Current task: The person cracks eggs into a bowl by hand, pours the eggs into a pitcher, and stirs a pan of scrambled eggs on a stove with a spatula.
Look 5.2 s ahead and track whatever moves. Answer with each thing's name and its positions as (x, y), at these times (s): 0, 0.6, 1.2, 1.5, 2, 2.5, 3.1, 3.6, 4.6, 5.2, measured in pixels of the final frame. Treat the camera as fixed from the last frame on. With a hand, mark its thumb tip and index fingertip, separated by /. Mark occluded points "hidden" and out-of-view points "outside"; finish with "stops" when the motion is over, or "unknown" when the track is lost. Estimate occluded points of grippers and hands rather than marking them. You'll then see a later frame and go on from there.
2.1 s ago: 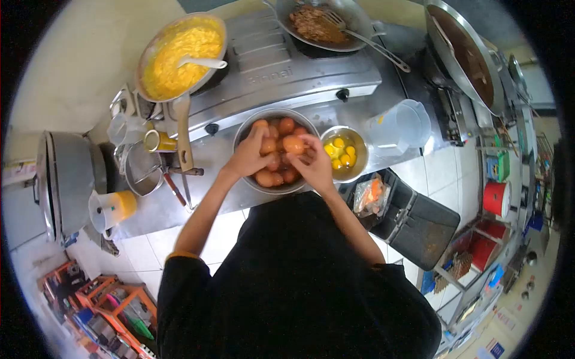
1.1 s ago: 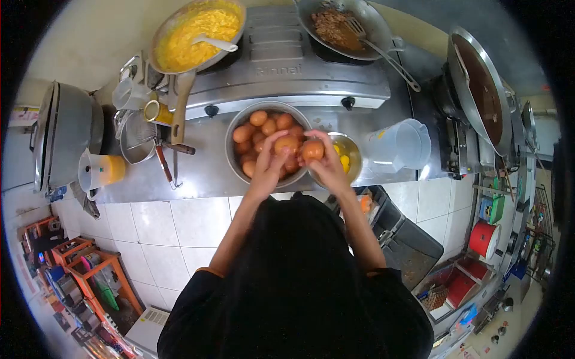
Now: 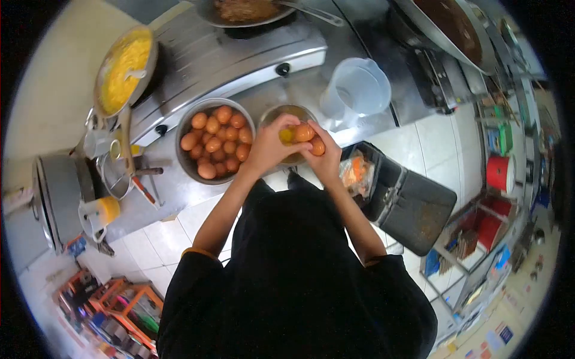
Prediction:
brown egg: (316, 146) (369, 187) (230, 136) (254, 136) (301, 134) (305, 136) (374, 197) (365, 205) (365, 208) (303, 156)
brown egg: hidden hidden (222, 140) (245, 139) (283, 128) (283, 125) (374, 183) hidden hidden hidden
left hand: (305, 146)/(300, 121) (231, 139)/(229, 124) (205, 133)/(229, 123) (232, 127)/(249, 116) (284, 138)/(281, 115) (279, 132)/(284, 115) (352, 196)/(364, 165) (288, 148)/(290, 147) (246, 136)/(241, 129) (230, 153)/(238, 142)
right hand: (300, 143)/(311, 122) (359, 184)/(373, 180) (228, 152)/(236, 128) (249, 150)/(261, 126) (290, 140)/(285, 119) (299, 135)/(294, 122) (368, 186)/(387, 184) (357, 198)/(369, 194) (362, 205)/(370, 202) (296, 164)/(310, 144)

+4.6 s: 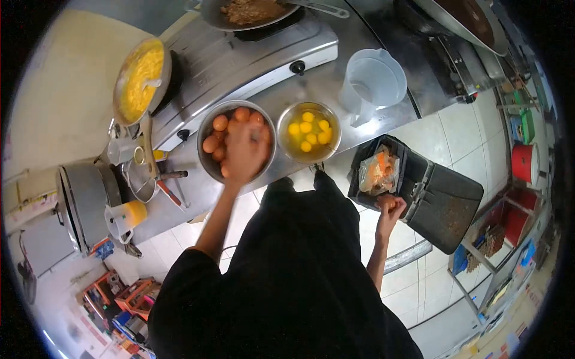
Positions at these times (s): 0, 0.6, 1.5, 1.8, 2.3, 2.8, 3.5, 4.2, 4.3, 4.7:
brown egg: (390, 204) (322, 152) (232, 147) (274, 128) (308, 118) (308, 117) (396, 175) hidden hidden hidden
brown egg: hidden hidden (221, 151) (250, 142) (290, 121) (285, 134) (276, 156) (223, 137) (218, 144) (250, 132)
brown egg: hidden hidden hidden hidden hidden hidden hidden (238, 131) (233, 138) (255, 130)
left hand: (265, 135)/(260, 129) (252, 153)/(260, 142) (212, 151)/(220, 134) (264, 140)/(261, 123) (301, 130)/(301, 108) (305, 124)/(304, 105) (297, 158)/(293, 148) (240, 139)/(232, 130) (233, 145)/(233, 137) (241, 129)/(249, 115)
right hand: (386, 201)/(395, 197) (316, 160)/(329, 140) (231, 157)/(238, 135) (279, 124)/(275, 116) (309, 128)/(304, 110) (308, 125)/(305, 108) (380, 178)/(406, 168) (273, 151)/(270, 132) (241, 153)/(232, 135) (252, 142)/(255, 117)

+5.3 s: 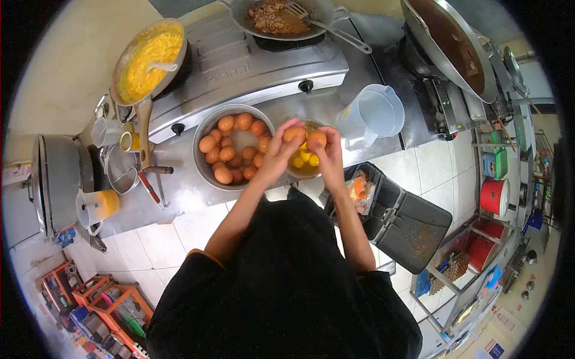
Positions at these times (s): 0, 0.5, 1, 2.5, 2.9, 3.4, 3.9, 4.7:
brown egg: (295, 136) (305, 135) (307, 133) hidden hidden hidden hidden hidden
brown egg: (316, 140) (320, 144) (319, 143) hidden (290, 149) (261, 148) (314, 141) (318, 133)
brown egg: hidden hidden hidden hidden (237, 139) (248, 146) (297, 141) (300, 133)
left hand: (299, 139)/(298, 120) (305, 147)/(303, 126) (307, 144)/(308, 121) (249, 157)/(253, 148) (236, 130)/(243, 130) (235, 138)/(255, 129) (310, 150)/(311, 129) (316, 144)/(315, 124)
right hand: (310, 142)/(316, 128) (309, 144)/(310, 129) (309, 143)/(312, 128) (372, 215)/(378, 213) (280, 162)/(296, 138) (257, 158)/(267, 134) (317, 151)/(313, 130) (318, 143)/(321, 125)

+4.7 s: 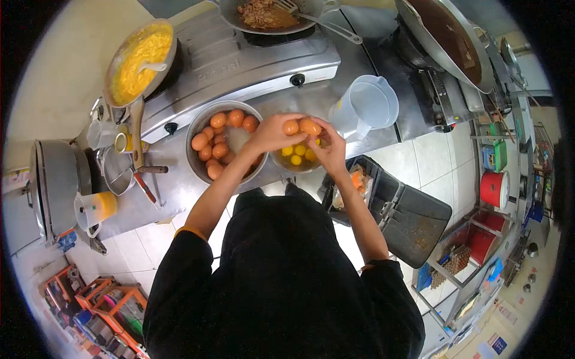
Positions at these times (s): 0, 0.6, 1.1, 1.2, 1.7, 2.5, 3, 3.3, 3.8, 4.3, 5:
small steel bowl: (298, 147) (298, 147) (298, 147) (298, 147) (298, 147) (351, 184) (438, 163) (438, 135) (432, 115) (429, 104) (436, 109)
brown egg: (310, 127) (308, 128) (321, 132) (343, 152) hidden hidden hidden hidden hidden hidden hidden
brown egg: (291, 127) (292, 126) (305, 131) (325, 147) (236, 136) hidden hidden hidden hidden hidden hidden
left hand: (307, 138)/(307, 118) (301, 135)/(305, 119) (320, 144)/(316, 126) (340, 162)/(334, 142) (242, 144)/(242, 133) (355, 141)/(348, 128) (365, 145)/(370, 142) (374, 147)/(381, 143) (378, 139)/(385, 133) (377, 139)/(381, 130) (383, 122)/(370, 123)
right hand: (310, 136)/(313, 118) (312, 138)/(310, 121) (316, 147)/(327, 126) (335, 159)/(351, 143) (320, 163)/(320, 159) (362, 205)/(360, 199) (446, 187)/(440, 181) (446, 158)/(447, 148) (439, 141)/(449, 128) (429, 133)/(450, 121) (428, 133)/(422, 129)

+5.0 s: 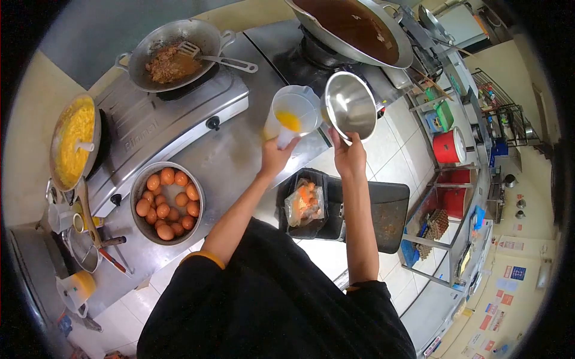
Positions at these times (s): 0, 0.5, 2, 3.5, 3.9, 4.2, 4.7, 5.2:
small steel bowl: (349, 107) (270, 190) (232, 182) stops
large clear plastic pitcher: (291, 116) (276, 122) (280, 119) stops
brown egg: hidden hidden (158, 199) (234, 166) (234, 163) (240, 158) (322, 205) hidden
brown egg: hidden hidden (167, 207) (219, 170) (220, 168) (215, 165) hidden hidden
left hand: (300, 138)/(289, 143) (244, 141)/(235, 123) (151, 201)/(168, 192) (233, 175)/(226, 158) (232, 173)/(229, 155) (223, 170)/(223, 153) (187, 195)/(174, 184) (180, 188)/(172, 177)
right hand: (349, 132)/(343, 130) (285, 207)/(285, 201) (159, 211)/(158, 191) (237, 175)/(230, 158) (237, 175)/(232, 162) (242, 174)/(237, 157) (325, 224)/(341, 210) (214, 196)/(210, 182)

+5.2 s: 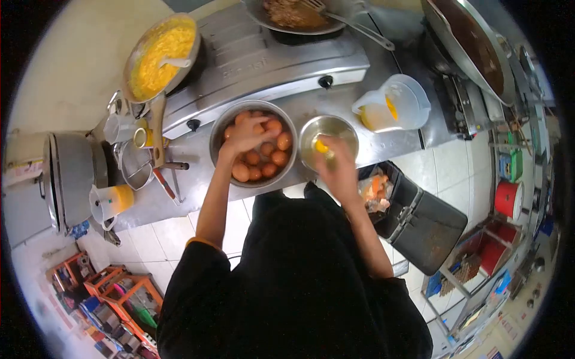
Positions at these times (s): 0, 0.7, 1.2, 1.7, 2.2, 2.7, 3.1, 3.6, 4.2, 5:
brown egg: hidden (309, 140) (330, 140) (335, 137) (337, 130) hidden hidden hidden hidden hidden
brown egg: (272, 127) (320, 141) (352, 145) (352, 144) (365, 148) (398, 221) (396, 190) (333, 144) (355, 148) (354, 143)
brown egg: hidden hidden hidden hidden hidden hidden (280, 136) (317, 142) (334, 141) (333, 131)
left hand: (275, 134)/(267, 120) (293, 126)/(315, 125) (334, 148)/(333, 128) (338, 145)/(336, 129) (339, 137)/(341, 121) (337, 160)/(334, 151) (283, 144)/(282, 128) (295, 126)/(320, 126) (336, 151)/(337, 126) (327, 138)/(338, 121)
right hand: (319, 155)/(321, 138) (313, 153)/(327, 128) (342, 147)/(337, 130) (341, 144)/(340, 131) (354, 144)/(356, 129) (394, 213)/(404, 212) (389, 196)/(402, 186) (321, 156)/(342, 136) (340, 153)/(339, 131) (343, 140)/(343, 125)

